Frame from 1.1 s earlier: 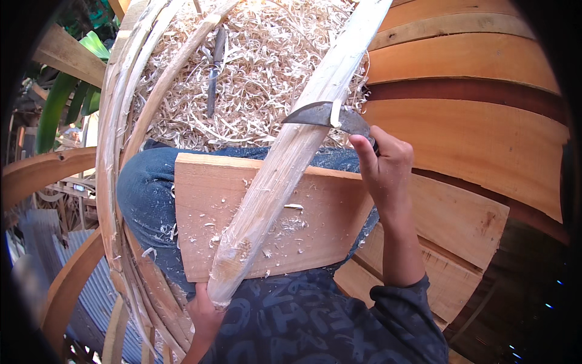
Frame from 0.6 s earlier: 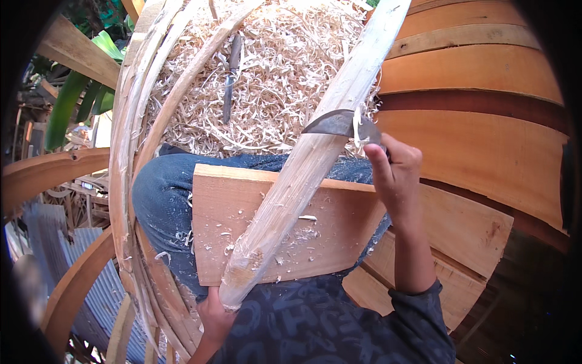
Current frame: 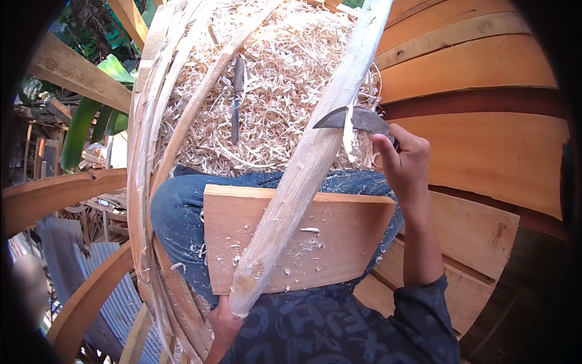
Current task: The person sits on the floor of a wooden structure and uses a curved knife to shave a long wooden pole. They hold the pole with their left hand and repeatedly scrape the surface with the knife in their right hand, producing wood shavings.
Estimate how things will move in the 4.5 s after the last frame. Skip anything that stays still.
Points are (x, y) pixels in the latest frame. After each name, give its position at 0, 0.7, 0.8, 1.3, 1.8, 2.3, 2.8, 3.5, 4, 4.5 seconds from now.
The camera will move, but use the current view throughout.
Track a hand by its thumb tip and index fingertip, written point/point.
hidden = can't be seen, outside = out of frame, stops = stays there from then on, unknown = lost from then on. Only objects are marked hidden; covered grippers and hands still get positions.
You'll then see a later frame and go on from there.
long peeled wooden pole: (318, 147) (285, 110) (283, 112) (284, 113) (302, 117) (308, 114) (309, 108) (324, 105) (324, 101) (323, 100)
curved knife with dark handle: (360, 119) (294, 204) (322, 130) (330, 123) (345, 159) (331, 184) (350, 159) (308, 253) (360, 168) (356, 161)
left hand: (260, 309)/(230, 288) (244, 305)/(224, 294) (242, 305)/(224, 294) (240, 303)/(224, 293) (237, 303)/(226, 291) (233, 302)/(226, 288) stops
right hand: (352, 155)/(378, 166) (321, 177)/(354, 173) (323, 167)/(358, 166) (332, 155)/(356, 165) (375, 201)/(372, 190) (353, 237)/(348, 221) (373, 226)/(361, 220) (361, 246)/(355, 241) (383, 231)/(374, 233) (374, 223)/(371, 216)

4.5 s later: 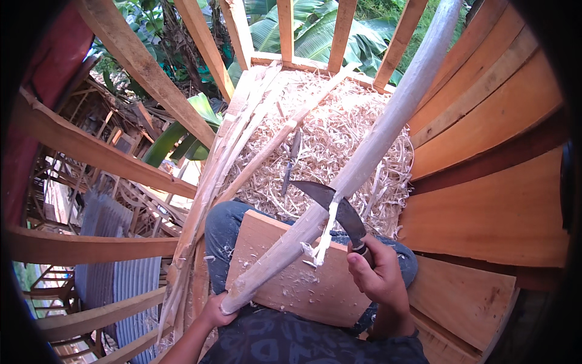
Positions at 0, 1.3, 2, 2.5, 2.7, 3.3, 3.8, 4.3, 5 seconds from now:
long peeled wooden pole: (357, 171) (368, 173) (376, 178) (374, 176) (377, 178) (382, 176) (384, 176) (383, 177) (379, 175)
curved knife with dark handle: (341, 209) (344, 205) (321, 242) (360, 203) (303, 255) (360, 206) (357, 216) (364, 204) (362, 206)
right hand: (347, 257)/(349, 254) (353, 257)/(346, 257) (348, 271)/(343, 269) (360, 255)/(355, 258) (331, 279)/(329, 274) (358, 257)/(362, 253) (349, 258)/(359, 245) (361, 260)/(356, 257) (354, 260)/(363, 248)

